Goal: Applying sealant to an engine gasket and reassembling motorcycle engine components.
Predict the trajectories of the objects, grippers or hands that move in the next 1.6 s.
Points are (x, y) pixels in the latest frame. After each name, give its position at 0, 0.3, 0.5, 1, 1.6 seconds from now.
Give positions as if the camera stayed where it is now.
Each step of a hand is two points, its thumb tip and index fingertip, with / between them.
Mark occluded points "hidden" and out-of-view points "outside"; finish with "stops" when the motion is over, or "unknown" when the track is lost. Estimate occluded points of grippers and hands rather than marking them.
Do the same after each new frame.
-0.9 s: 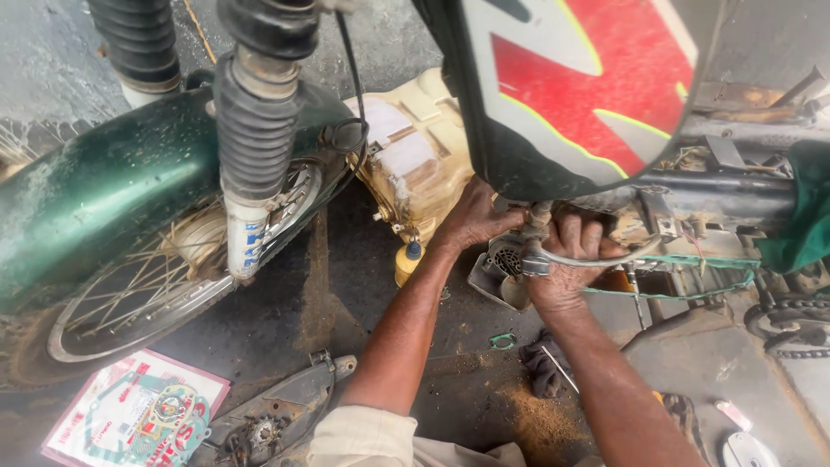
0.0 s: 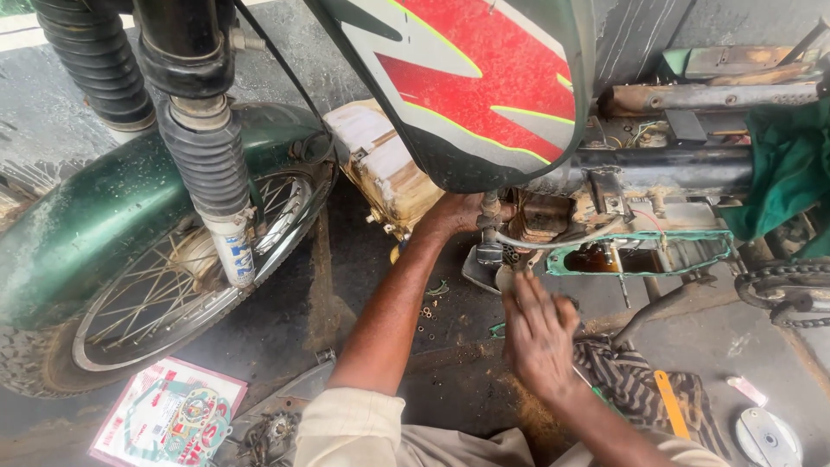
left hand: (511, 213)/(508, 179) (496, 220)/(486, 181) (496, 232)/(489, 189) (503, 231)/(499, 189) (505, 239)/(493, 183)
right hand: (522, 313)/(511, 287) (549, 362)/(541, 353) (530, 363)/(527, 351) (518, 366)/(516, 353) (519, 367)/(517, 353)

